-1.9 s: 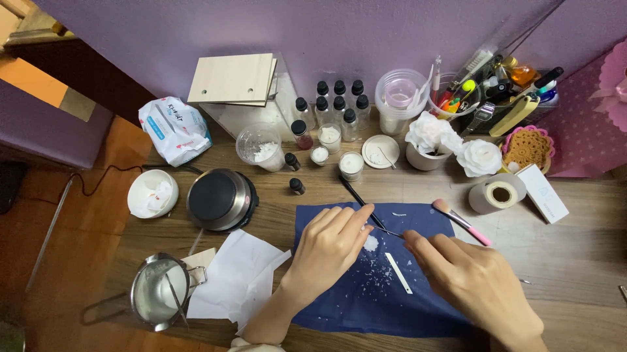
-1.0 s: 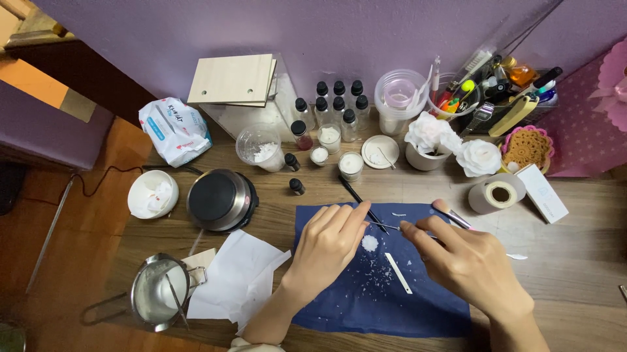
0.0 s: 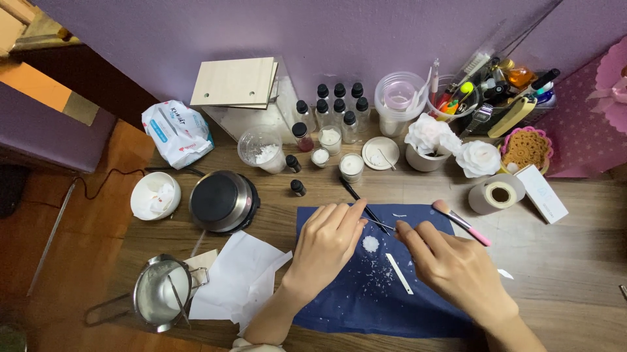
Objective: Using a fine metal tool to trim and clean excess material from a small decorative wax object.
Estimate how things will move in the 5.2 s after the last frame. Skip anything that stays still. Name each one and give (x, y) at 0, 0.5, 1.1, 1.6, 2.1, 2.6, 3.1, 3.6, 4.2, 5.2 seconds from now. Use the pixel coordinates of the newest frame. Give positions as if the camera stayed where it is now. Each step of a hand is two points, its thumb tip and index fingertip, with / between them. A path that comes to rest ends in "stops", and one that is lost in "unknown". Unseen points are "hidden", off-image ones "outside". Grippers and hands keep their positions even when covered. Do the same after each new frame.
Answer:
right hand: (422, 234)/(402, 225) (422, 238)/(397, 227) (412, 233)/(399, 224) (410, 223)/(404, 225) (421, 234)/(398, 225) (421, 233)/(399, 224) (397, 241)/(402, 227) (416, 232)/(407, 231) (412, 240)/(402, 232) (409, 234)/(414, 238)

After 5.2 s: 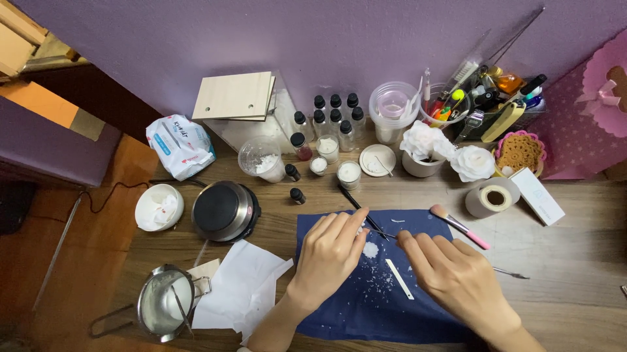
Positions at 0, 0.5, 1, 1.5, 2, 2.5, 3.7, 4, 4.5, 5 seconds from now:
right hand: (405, 238)/(410, 242) (415, 244)/(405, 238) (412, 238)/(410, 237) (402, 250)/(395, 230) (407, 246)/(399, 237) (410, 239)/(408, 239) (409, 244)/(399, 239) (400, 247)/(393, 235) (406, 245)/(402, 241) (405, 243)/(399, 238)

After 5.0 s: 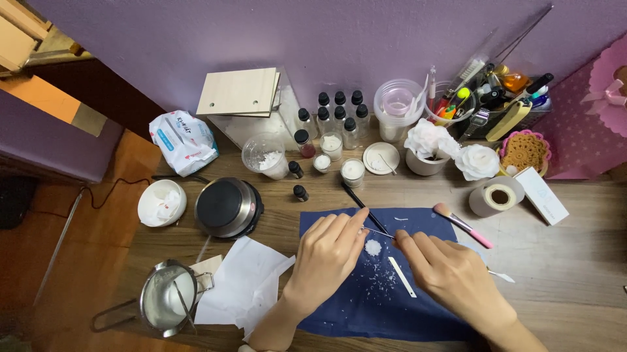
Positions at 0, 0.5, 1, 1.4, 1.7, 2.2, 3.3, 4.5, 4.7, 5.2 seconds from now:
right hand: (409, 241)/(403, 236) (414, 248)/(407, 239) (406, 244)/(407, 243) (409, 243)/(409, 238) (413, 241)/(408, 238) (403, 246)/(413, 249) (401, 254)/(400, 240) (406, 243)/(413, 250) (398, 244)/(417, 254) (407, 250)/(407, 246)

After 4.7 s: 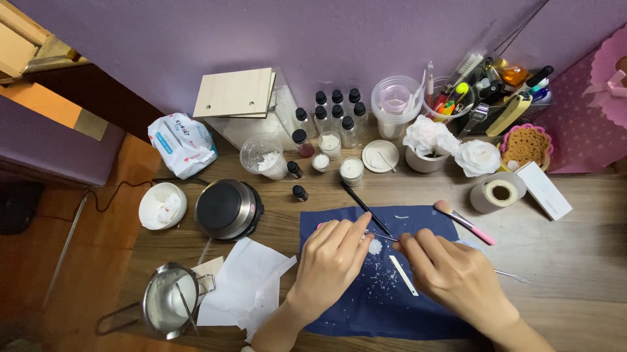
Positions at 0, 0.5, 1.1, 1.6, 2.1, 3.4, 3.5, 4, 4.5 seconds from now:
thin metal sculpting tool: (392, 240) (392, 240) (393, 242) (391, 241) (403, 248) (414, 251) (416, 249) (419, 271) (427, 268)
small white wax flower: (364, 236) (360, 234) (363, 236) (363, 237) (362, 241) (367, 254) (372, 258) (375, 267) (352, 257)
left hand: (368, 232)/(369, 216) (365, 229)/(365, 213) (365, 229)/(369, 215) (368, 232)/(370, 217) (375, 242)/(372, 227) (386, 253)/(386, 251) (391, 258)/(390, 256) (390, 272)/(391, 266) (376, 266)/(368, 252)
right hand: (397, 243)/(417, 253) (406, 248)/(406, 245) (405, 245)/(418, 253) (409, 246)/(407, 244) (416, 251)/(421, 248) (426, 250)/(431, 250) (432, 252)/(435, 248) (403, 282)/(400, 251) (415, 266)/(407, 253)

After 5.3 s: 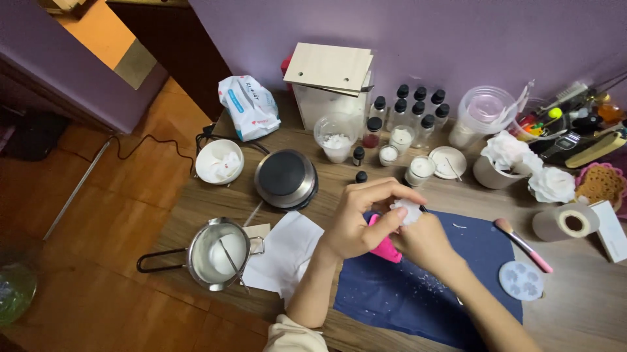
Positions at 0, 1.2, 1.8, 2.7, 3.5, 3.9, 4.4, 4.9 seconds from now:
thin metal sculpting tool: hidden (333, 194) (331, 193) (331, 194) (331, 224) (334, 227) (333, 192) (331, 189)
small white wax flower: (406, 211) (475, 265) (474, 265) (474, 265) hidden hidden hidden hidden
left hand: (406, 206)/(422, 200) (491, 277)/(492, 269) (481, 267)/(492, 266) (483, 265)/(493, 266) (483, 262)/(490, 261) (483, 259)/(487, 260) (481, 255)/(483, 253) (479, 251)/(483, 249)
right hand: (396, 229)/(397, 231) (355, 214)/(345, 207) (357, 216)/(339, 197) (359, 216)/(341, 201) (361, 224)/(343, 223) (363, 227)/(349, 230) (365, 215)/(343, 194) (364, 212)/(341, 194)

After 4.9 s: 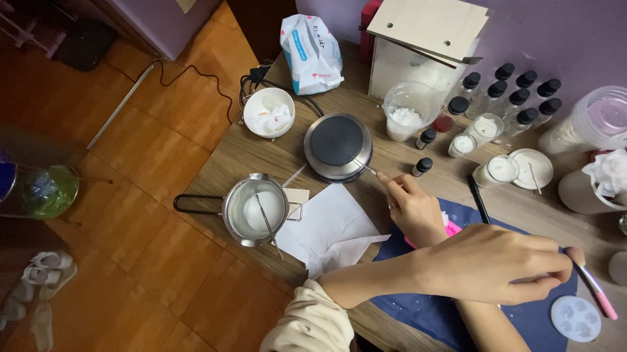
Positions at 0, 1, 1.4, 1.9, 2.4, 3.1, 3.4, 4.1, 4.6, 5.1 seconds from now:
thin metal sculpting tool: (370, 169) (370, 171) (369, 170) (369, 171) (370, 172) (370, 174) (369, 174) (611, 238) outside outside
small white wax flower: hidden (574, 263) (544, 188) (505, 170) (508, 169) (502, 160) (506, 160) (514, 217) (563, 257) (567, 251)
left hand: (550, 281)/(553, 278) (588, 260)/(596, 257) (535, 181)/(554, 172) (506, 180)/(504, 145) (503, 177)/(505, 145) (491, 167)/(502, 136) (495, 162)/(510, 138) (507, 224)/(521, 200) (557, 265)/(571, 229) (557, 252)/(554, 245)
right hand: (402, 200)/(380, 177) (398, 197)/(382, 183) (400, 200)/(378, 177) (400, 193)/(379, 180) (393, 195)/(393, 207) (394, 191)/(379, 189) (392, 192)/(384, 198) (620, 256)/(624, 248) outside outside

